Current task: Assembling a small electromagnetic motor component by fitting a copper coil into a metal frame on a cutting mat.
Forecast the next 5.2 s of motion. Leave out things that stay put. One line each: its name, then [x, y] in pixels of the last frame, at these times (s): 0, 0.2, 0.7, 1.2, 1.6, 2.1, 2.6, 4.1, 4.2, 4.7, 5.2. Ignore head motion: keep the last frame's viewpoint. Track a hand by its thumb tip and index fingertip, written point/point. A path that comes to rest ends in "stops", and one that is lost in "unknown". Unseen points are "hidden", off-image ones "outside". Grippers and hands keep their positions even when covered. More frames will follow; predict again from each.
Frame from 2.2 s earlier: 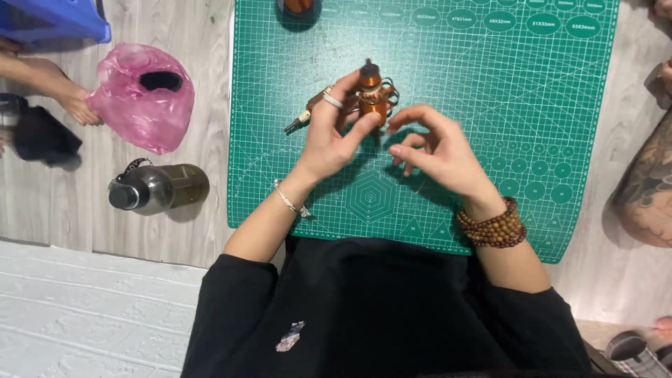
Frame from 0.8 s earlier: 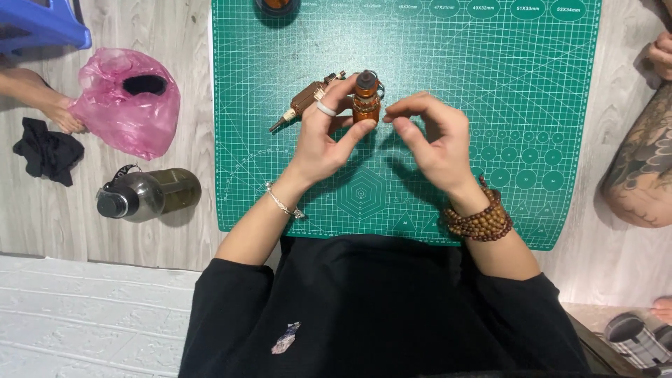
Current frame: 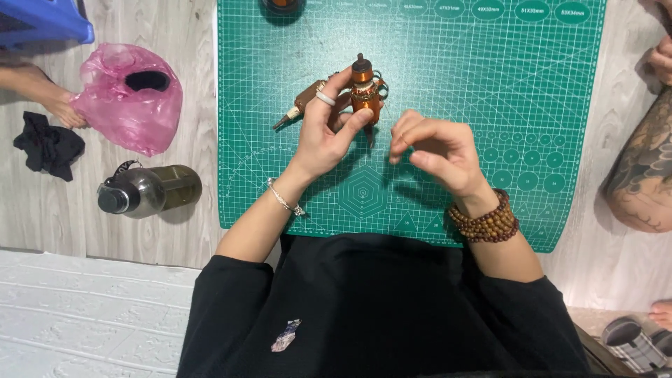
copper-wound spindle: [364, 97] [364, 96] [360, 90] [349, 85] [342, 80] [336, 74] [338, 75] [369, 109] [368, 109] [344, 93] [359, 100]
left hand: [367, 112]/[360, 69] [368, 114]/[357, 67] [370, 112]/[354, 60] [356, 100]/[344, 55] [347, 92]/[336, 50] [342, 82]/[329, 47] [342, 83]/[331, 48] [375, 128]/[381, 83] [374, 127]/[379, 84] [355, 106]/[350, 62] [361, 122]/[365, 76]
right hand: [410, 155]/[394, 151] [408, 167]/[401, 169] [422, 182]/[403, 179] [409, 187]/[380, 164] [430, 209]/[411, 205] [484, 173]/[466, 161] [444, 145]/[439, 115] [385, 125]/[378, 120] [385, 124]/[375, 126] [430, 86]/[421, 94] [531, 40]/[518, 41]

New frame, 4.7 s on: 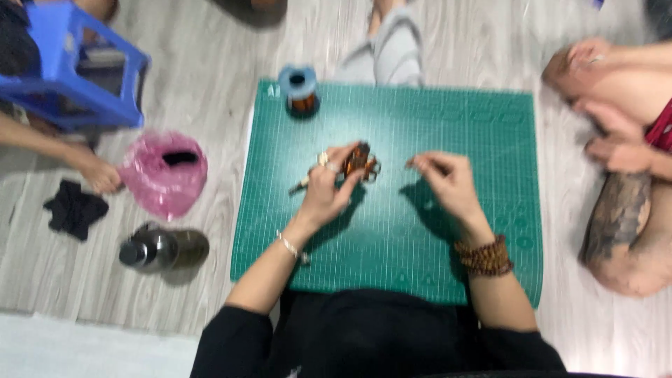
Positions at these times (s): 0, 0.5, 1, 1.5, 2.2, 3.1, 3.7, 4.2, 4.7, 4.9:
copper-wound spindle: [356, 161] [366, 167] [357, 159] [358, 161] [354, 161] [311, 144] [283, 133] [274, 132] [250, 125] [240, 126]
left hand: [363, 170]/[361, 141] [367, 182]/[370, 151] [364, 172]/[361, 138] [366, 172]/[359, 140] [363, 172]/[354, 140] [317, 154]/[299, 129] [290, 141]/[270, 117] [283, 139]/[262, 116] [259, 130]/[236, 109] [243, 129]/[222, 113]
right hand: [414, 160]/[409, 165] [474, 133]/[466, 134] [413, 161]/[403, 152] [366, 186]/[365, 181] [381, 183]/[383, 184] [419, 162]/[421, 164] [477, 147]/[479, 150] [516, 140]/[521, 145] [537, 137]/[545, 137] [541, 136]/[549, 140]

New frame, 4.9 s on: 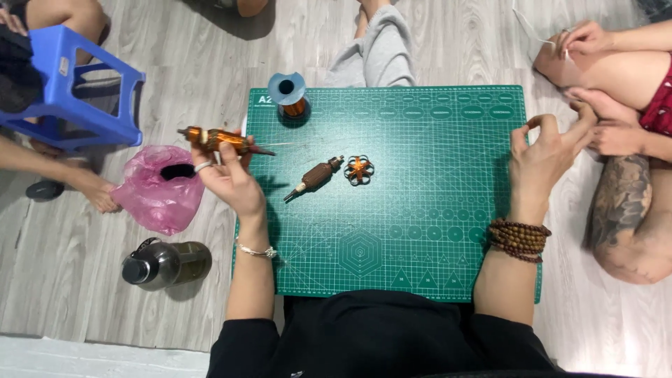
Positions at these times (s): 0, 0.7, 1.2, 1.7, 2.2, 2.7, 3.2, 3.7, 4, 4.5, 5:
copper-wound spindle: [223, 141] [196, 144] [298, 147] [310, 157] [322, 163] [314, 162] [299, 161] [277, 154] [264, 150] [245, 144] [242, 144]
left hand: [226, 144]/[204, 129] [197, 142]/[172, 133] [307, 155]/[284, 132] [326, 166]/[298, 143] [336, 171]/[312, 148] [329, 170]/[303, 150] [318, 165]/[287, 148] [294, 158]/[260, 143] [277, 153]/[241, 139] [256, 147]/[222, 135] [252, 146]/[216, 134]
right hand: [521, 127]/[529, 131] [593, 129]/[599, 124] [387, 143]/[380, 139] [330, 173]/[333, 174] [341, 177]/[339, 178] [355, 173]/[351, 175] [394, 159]/[390, 163] [439, 149]/[436, 151] [468, 142]/[467, 145] [500, 136]/[501, 142] [533, 134]/[535, 143]

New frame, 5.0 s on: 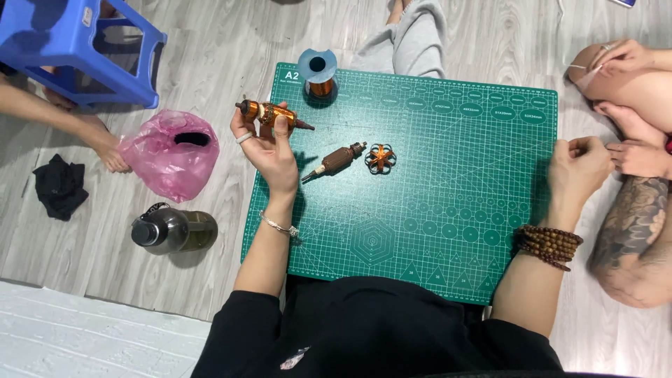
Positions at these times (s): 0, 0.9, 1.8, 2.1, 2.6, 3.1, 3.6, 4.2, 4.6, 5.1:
copper-wound spindle: [272, 114] [353, 146] [374, 160] [377, 161] [363, 151] [327, 136] [297, 123] [266, 118] [266, 121] [382, 162]
left hand: [283, 118]/[247, 101] [368, 155]/[347, 130] [385, 171]/[369, 149] [390, 172]/[373, 151] [376, 162]/[357, 138] [338, 142]/[312, 122] [303, 126]/[276, 110] [270, 122]/[242, 111] [271, 125]/[232, 113] [389, 167]/[372, 146]
right hand: [567, 142]/[568, 151] [413, 154]/[411, 140] [386, 178]/[389, 175] [387, 177]/[391, 178] [408, 176]/[409, 176] [454, 160]/[454, 163] [505, 157]/[506, 162] [565, 166]/[574, 173] [554, 145]/[550, 139] [404, 185]/[400, 177]

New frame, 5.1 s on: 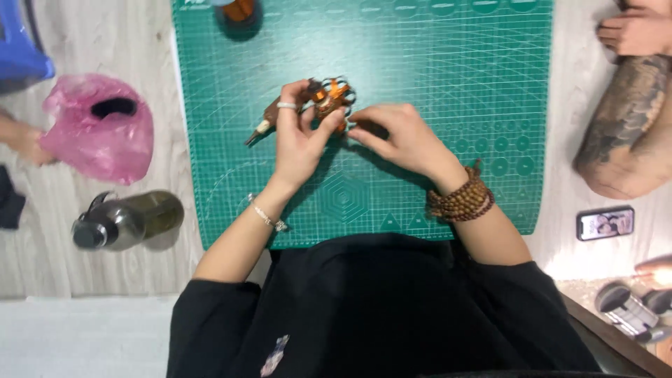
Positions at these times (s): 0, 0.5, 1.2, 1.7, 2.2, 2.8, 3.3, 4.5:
copper-wound spindle: [328, 105] [350, 126] [353, 126] [354, 128] [353, 132] [356, 132] [356, 135] [350, 133]
left hand: [337, 110]/[310, 84] [352, 136]/[346, 100] [357, 132]/[350, 98] [359, 133]/[351, 99] [358, 136]/[349, 104] [361, 138]/[354, 105] [361, 140]/[353, 105] [356, 137]/[348, 108]
right hand: [359, 132]/[353, 122] [514, 22]/outside [534, 44]/outside [425, 58]/[457, 8] outside outside [417, 24]/[416, 15] [388, 93]/[381, 93]

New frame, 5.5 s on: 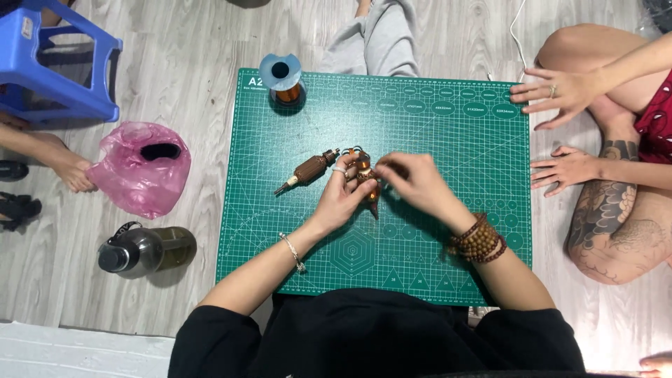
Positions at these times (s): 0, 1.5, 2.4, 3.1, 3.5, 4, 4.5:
copper-wound spindle: [368, 180] [359, 168] [368, 176] [373, 178] stops
green cutting mat: [378, 185] [378, 185] [375, 180] [379, 181] [398, 176] [412, 173] [398, 176]
left hand: [373, 181]/[362, 157] [358, 178]/[349, 150] [370, 186]/[363, 155] [377, 187]/[371, 160] stops
right hand: [382, 168]/[377, 167] [376, 192]/[377, 189] [503, 116]/[530, 103] [526, 108]/[543, 105] [525, 127]/[530, 122] [468, 176]/[462, 184] [541, 115]/[550, 95]

